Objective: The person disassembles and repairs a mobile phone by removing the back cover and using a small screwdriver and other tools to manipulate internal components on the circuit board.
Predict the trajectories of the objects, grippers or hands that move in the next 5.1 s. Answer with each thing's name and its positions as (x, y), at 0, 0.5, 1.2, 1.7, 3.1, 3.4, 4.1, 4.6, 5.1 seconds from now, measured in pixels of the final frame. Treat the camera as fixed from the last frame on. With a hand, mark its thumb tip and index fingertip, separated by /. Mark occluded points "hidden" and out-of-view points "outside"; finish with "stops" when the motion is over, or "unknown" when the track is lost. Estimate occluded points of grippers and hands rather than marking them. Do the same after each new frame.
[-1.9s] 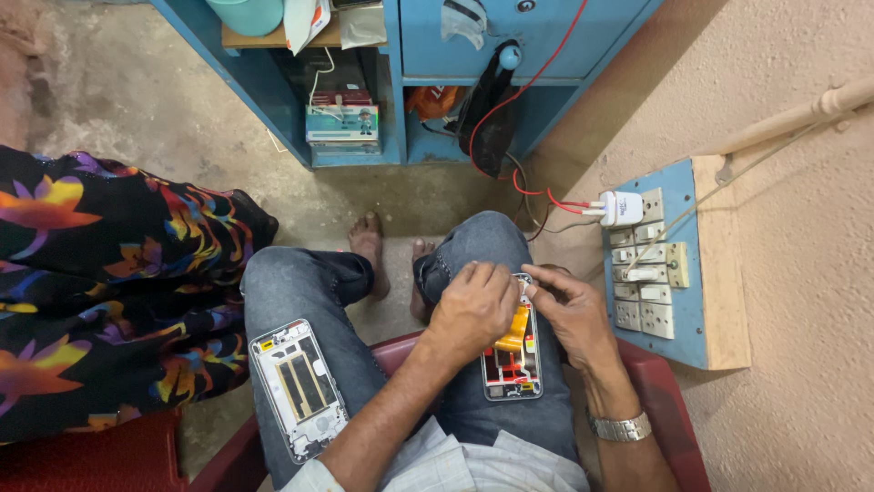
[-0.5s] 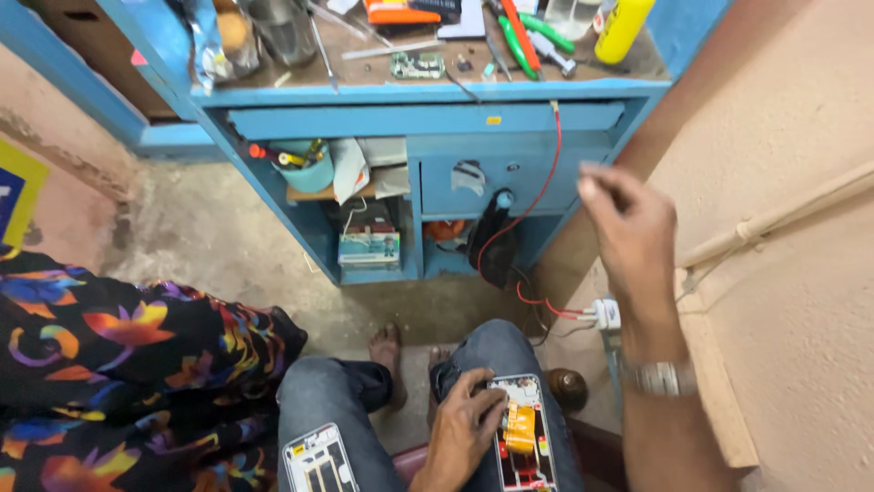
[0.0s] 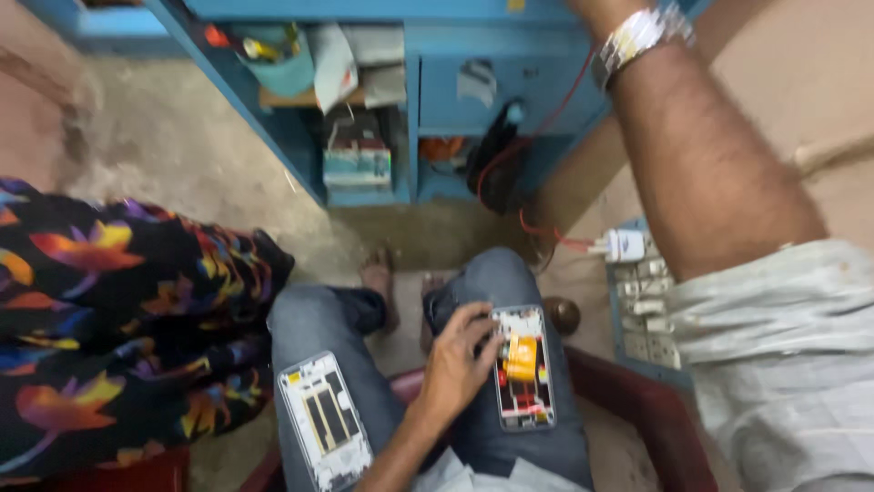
metal tweezers: hidden hidden (580, 341) (577, 353) (564, 362) (578, 353) (580, 344) stops
left hand: (497, 342)/(494, 324) (496, 337)/(495, 320) (509, 332)/(509, 308) (512, 332)/(512, 311) (511, 329)/(510, 313) (511, 331)/(510, 313) stops

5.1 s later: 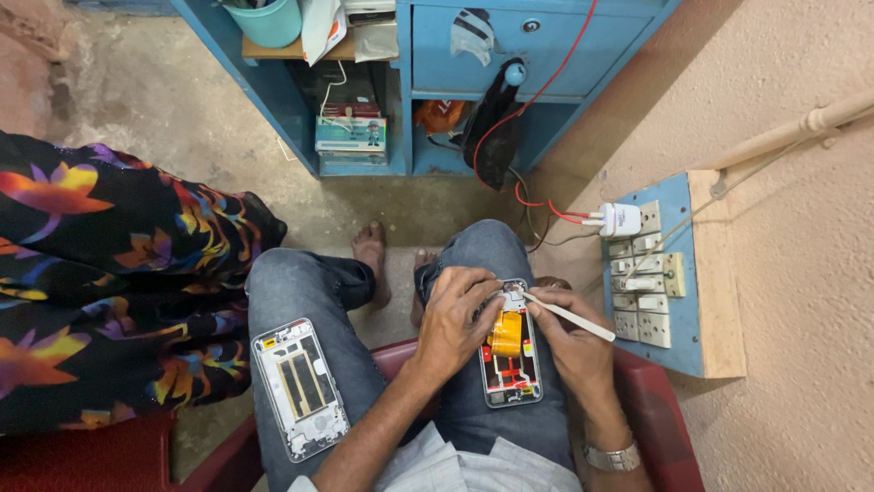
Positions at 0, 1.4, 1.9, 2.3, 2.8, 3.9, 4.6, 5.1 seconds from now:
metal tweezers: (568, 316) (573, 301) (572, 302) (595, 303) (566, 293) (563, 291) (558, 290) (556, 288)
left hand: (499, 302)/(498, 284) (502, 302)/(504, 285) (499, 303)/(501, 283) (506, 299)/(501, 283) (491, 284)/(485, 275) (503, 321)/(499, 305) (507, 302)/(502, 288) (505, 301)/(504, 288)
right hand: (534, 308)/(536, 295) (549, 299)/(549, 286) (554, 300)/(554, 289) (575, 297)/(568, 292) (543, 302)/(535, 294) (541, 308)/(528, 308) (530, 302)/(524, 291) (529, 301)/(524, 290)

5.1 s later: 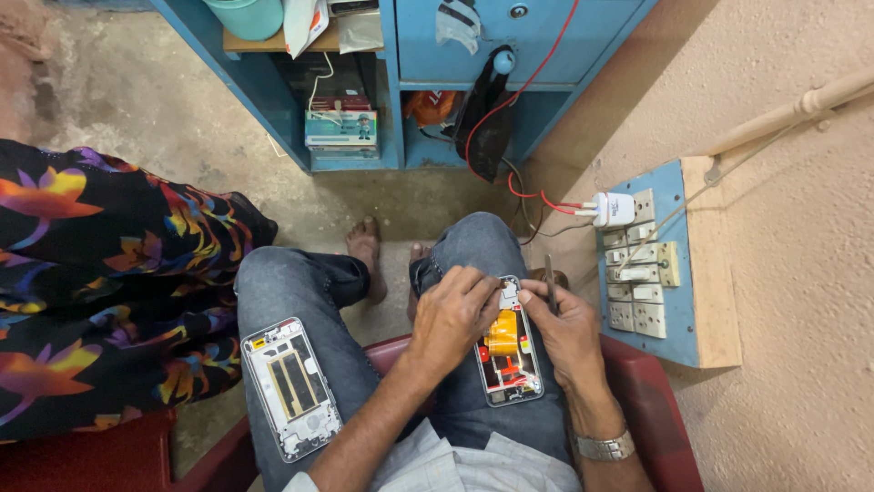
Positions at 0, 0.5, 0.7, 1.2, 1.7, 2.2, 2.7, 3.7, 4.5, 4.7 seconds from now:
metal tweezers: (550, 282) (543, 277) (540, 271) (534, 267) stops
left hand: (497, 296)/(497, 283) (497, 296)/(494, 283) (496, 297)/(495, 284) (488, 304)/(497, 281) (494, 300)/(493, 285) (492, 304)/(492, 290) (490, 302)/(491, 293) (486, 308)/(499, 286) (475, 288)/(479, 272) (493, 289)/(487, 278)
right hand: (523, 295)/(518, 284) (516, 290)/(512, 282) (512, 286)/(511, 283) stops

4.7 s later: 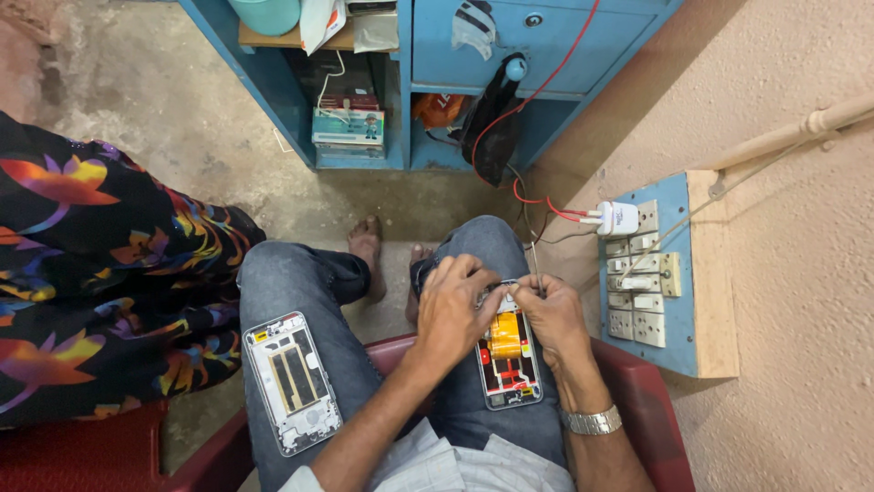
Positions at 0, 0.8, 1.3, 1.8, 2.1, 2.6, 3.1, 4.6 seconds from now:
metal tweezers: (537, 269) (539, 269) (540, 269) (537, 264) (542, 267) (571, 308) (567, 319) (563, 322)
right hand: (513, 286)/(513, 289) (517, 287)/(515, 289) (518, 288)/(516, 289) (522, 289)/(516, 293) (528, 286)/(520, 291) (566, 300)/(556, 295) (536, 308)/(539, 296) (532, 308)/(534, 297)

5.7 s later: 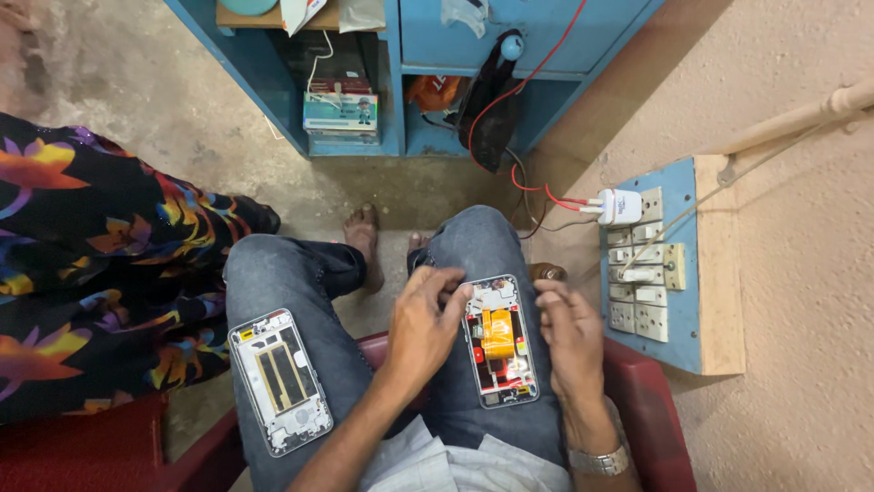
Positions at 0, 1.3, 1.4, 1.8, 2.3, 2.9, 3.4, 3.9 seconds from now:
opened phone with orange flex cable: (498, 342) (498, 363) (497, 363) (500, 363) stops
left hand: (468, 290)/(463, 275) (475, 323)/(480, 293) (474, 324)/(479, 293) (477, 323)/(482, 292) (481, 324)/(475, 306) stops
right hand: (546, 294)/(537, 285) (533, 320)/(529, 305) (533, 320)/(530, 306) (533, 319)/(528, 305) (532, 313)/(530, 300) stops

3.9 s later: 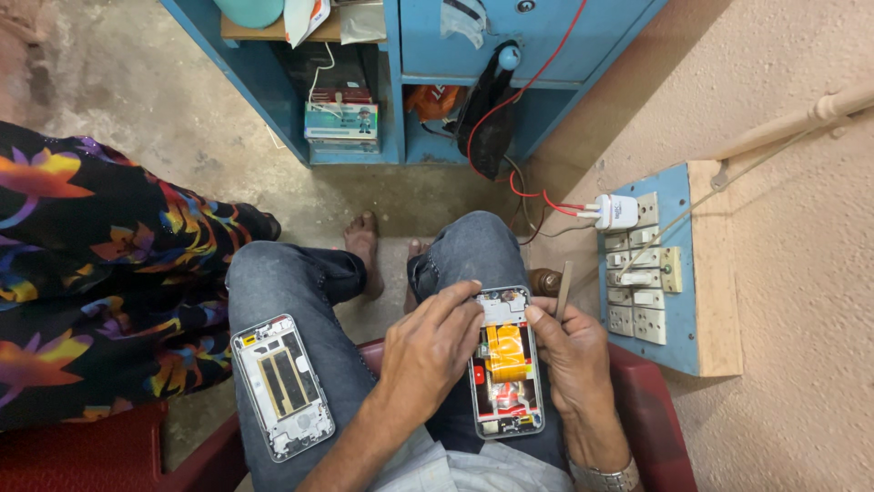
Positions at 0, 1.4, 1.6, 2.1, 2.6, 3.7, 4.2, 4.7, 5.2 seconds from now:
opened phone with orange flex cable: (505, 362) (507, 367) (511, 367) (507, 370) (509, 372) (511, 372) (522, 346) (530, 306) (531, 306)
metal tweezers: (564, 292) (574, 299) (576, 299) (575, 296) (572, 296) (576, 296) (586, 278) (593, 275) (595, 267)
tiny phone component: hidden hidden hidden hidden (467, 300) (468, 302) (417, 183) hidden hidden
left hand: (480, 323)/(479, 304) (461, 307)/(458, 289) (463, 309)/(460, 294) (462, 309)/(458, 292) (461, 312)/(458, 293) (462, 314)/(459, 295) (401, 202)/(391, 177) outside outside
right hand: (532, 313)/(527, 306) (535, 318)/(534, 308) (538, 319)/(536, 308) (538, 317)/(534, 307) (538, 315)/(531, 307) (540, 316)/(532, 308) (552, 299)/(544, 291) (557, 287)/(551, 285) (561, 281)/(552, 278)

